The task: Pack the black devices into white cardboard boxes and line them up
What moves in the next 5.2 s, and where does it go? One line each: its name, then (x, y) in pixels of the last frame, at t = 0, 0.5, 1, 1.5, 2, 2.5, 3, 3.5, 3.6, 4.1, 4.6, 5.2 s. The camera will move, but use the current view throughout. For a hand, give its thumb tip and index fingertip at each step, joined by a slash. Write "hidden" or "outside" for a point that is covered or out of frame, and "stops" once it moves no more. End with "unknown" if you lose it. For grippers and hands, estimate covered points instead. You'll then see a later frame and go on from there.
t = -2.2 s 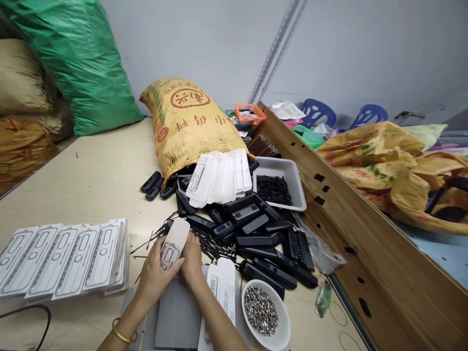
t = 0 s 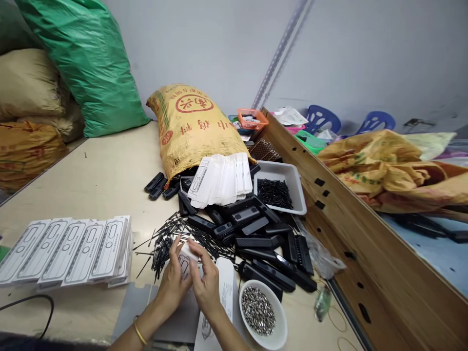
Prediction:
white cardboard box: (188, 259) (85, 254) stops
white cardboard box: (223, 292) (223, 292) (223, 292) (223, 292) (223, 292) (223, 292) (222, 320) (229, 315) (237, 326) (225, 308) (209, 310) (214, 298)
black plastic device: (224, 230) (224, 230) (229, 233) (205, 246) (203, 250) (199, 250) (190, 242) (197, 243) stops
left hand: (191, 263)/(178, 236) (117, 227)/(101, 213) (233, 243)/(233, 229) (209, 249)/(207, 236) (205, 246)/(208, 242) (203, 259)/(199, 245) (196, 242)/(193, 233) (219, 290)/(228, 299) (220, 295)/(234, 304) (215, 272)/(203, 241) (213, 265)/(194, 240) (202, 292)/(202, 259)
right hand: (191, 261)/(186, 249) (244, 275)/(240, 278) (259, 293)/(256, 297) (234, 271)/(233, 273) (228, 272)/(223, 273) (230, 271)/(230, 269) (230, 290)/(227, 275) (240, 268)/(249, 273) (248, 272)/(255, 274) (228, 258)/(219, 251) (223, 255)/(216, 255) (221, 259)/(214, 260)

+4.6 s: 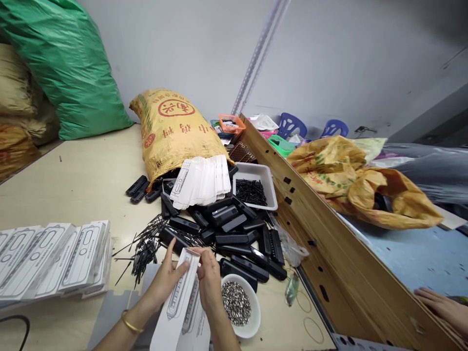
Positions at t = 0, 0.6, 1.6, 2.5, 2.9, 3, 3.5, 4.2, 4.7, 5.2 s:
white cardboard box: (178, 297) (185, 287) (151, 266) (174, 256) (174, 261) (165, 266) (156, 264) (16, 259) (51, 249) (51, 249)
black plastic device: (174, 239) (174, 239) (163, 258) (176, 258) hidden hidden hidden hidden hidden hidden
black plastic device: (185, 225) (185, 225) (185, 225) (185, 225) (185, 225) (185, 225) (185, 225) (185, 225) (188, 226) (179, 238)
left hand: (190, 260)/(175, 239) (179, 287)/(181, 256) (152, 280)/(155, 252) (184, 263)/(173, 235) (182, 270)/(182, 250) (182, 271)/(179, 247) (181, 269)/(173, 244) (45, 231)/(20, 218) (180, 226)/(189, 223) (176, 237)/(176, 229)
right hand: (200, 250)/(194, 251) (199, 255)/(193, 256) (176, 245)/(175, 245) (208, 229)/(209, 224) (186, 250)/(187, 242) (183, 253)/(181, 247) (172, 268)/(168, 257) (224, 265)/(222, 263) (233, 287)/(233, 293) (210, 261)/(209, 262)

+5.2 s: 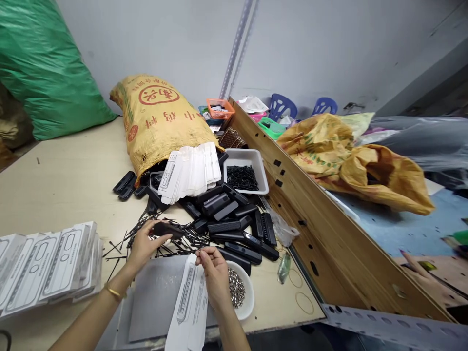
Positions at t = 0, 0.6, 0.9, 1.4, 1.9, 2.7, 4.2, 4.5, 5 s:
white cardboard box: (189, 302) (189, 302) (189, 302) (189, 302) (186, 306) (176, 294) (142, 249) (143, 257) (148, 249)
black plastic device: (168, 230) (167, 246) (166, 250) (159, 246) (168, 238) (163, 234) (161, 224) (174, 239) (152, 244)
left hand: (166, 230)/(166, 222) (160, 238)/(168, 233) (161, 241)/(168, 236) (163, 244)/(165, 237) (176, 245)/(166, 223) (182, 267)/(188, 249) (157, 265)/(148, 245) (149, 263)/(144, 247) (155, 255)/(145, 235)
right hand: (201, 250)/(201, 251) (193, 256)/(189, 259) (188, 261)/(185, 260) (218, 255)/(215, 256) (202, 273)/(200, 260) (198, 240)/(199, 240) (161, 240)/(165, 233) (182, 238)/(180, 232) (174, 235)/(174, 237)

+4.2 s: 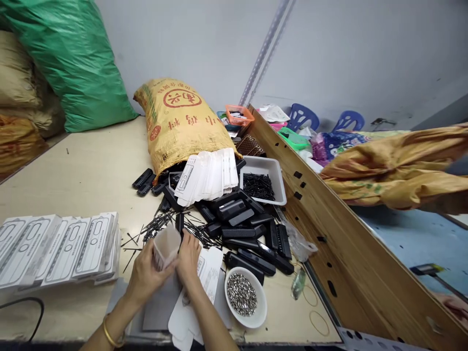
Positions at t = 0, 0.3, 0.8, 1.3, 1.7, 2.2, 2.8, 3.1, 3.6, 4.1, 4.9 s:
white cardboard box: (167, 247) (163, 254) (170, 247) (185, 250) (179, 248) (151, 241) (61, 247) stops
black plastic device: (179, 225) (193, 242) (172, 243) (184, 249) hidden hidden hidden hidden hidden hidden hidden
black plastic device: (173, 199) (173, 199) (173, 199) (173, 199) (173, 199) (173, 199) (173, 199) (172, 202) (188, 240) (184, 251) (167, 241)
left hand: (177, 264)/(168, 244) (166, 261)/(162, 245) (175, 254)/(164, 233) (187, 261)/(185, 236) (189, 256)/(179, 230) (154, 241)/(146, 223) (173, 217)/(168, 205) (169, 214)/(163, 208) (189, 250)/(191, 237) (187, 245)/(195, 248) (175, 247)/(175, 241)
right hand: (178, 241)/(182, 235) (201, 241)/(199, 235) (190, 237)/(190, 239) (195, 242)/(197, 231) (186, 246)/(184, 240) (198, 253)/(195, 240) (242, 285)/(237, 288) (245, 284)/(241, 285) (216, 257)/(214, 257) (205, 270)/(201, 270) (218, 271)/(218, 265)

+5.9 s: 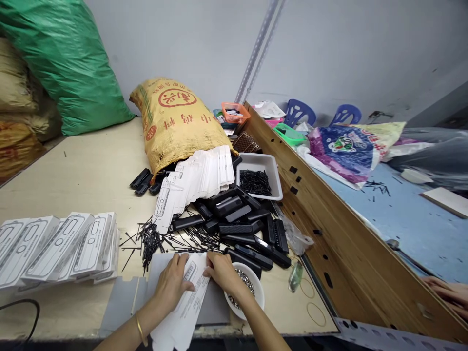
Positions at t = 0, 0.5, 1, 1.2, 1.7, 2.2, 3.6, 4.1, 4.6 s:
white cardboard box: (183, 302) (187, 278) (184, 286) (182, 284) (177, 258) (178, 225) (186, 231) (183, 228) (181, 232)
black plastic device: (189, 222) (189, 222) (189, 222) (189, 222) (189, 222) hidden (186, 231) (185, 232) hidden
left hand: (190, 282)/(189, 255) (193, 259)/(187, 236) (192, 261)/(176, 235) (192, 259)/(174, 233) (182, 265)/(176, 243) (183, 236)/(173, 219) (190, 240)/(178, 216) (190, 242)/(184, 221) (193, 243)/(178, 214)
right hand: (210, 266)/(210, 266) (205, 238)/(203, 236) (197, 236)/(197, 241) (196, 238)/(193, 244) (180, 232)/(176, 232) (188, 227)/(181, 219) (200, 218)/(199, 211) (198, 221)/(199, 213) (187, 226)/(185, 223)

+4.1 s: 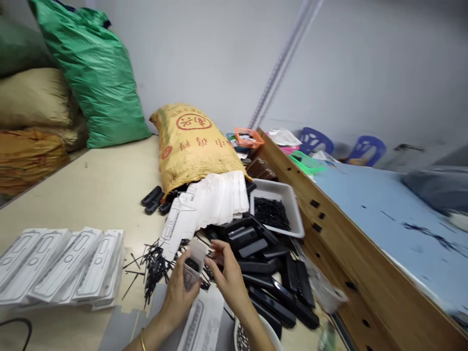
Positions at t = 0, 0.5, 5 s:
stack of flat white box blanks: (207, 203) (207, 203) outside
left hand: (198, 279)/(193, 252) (202, 281)/(188, 243) (326, 317)/(282, 290)
right hand: (210, 256)/(210, 246) (197, 260)/(195, 255) (321, 321)/(318, 313)

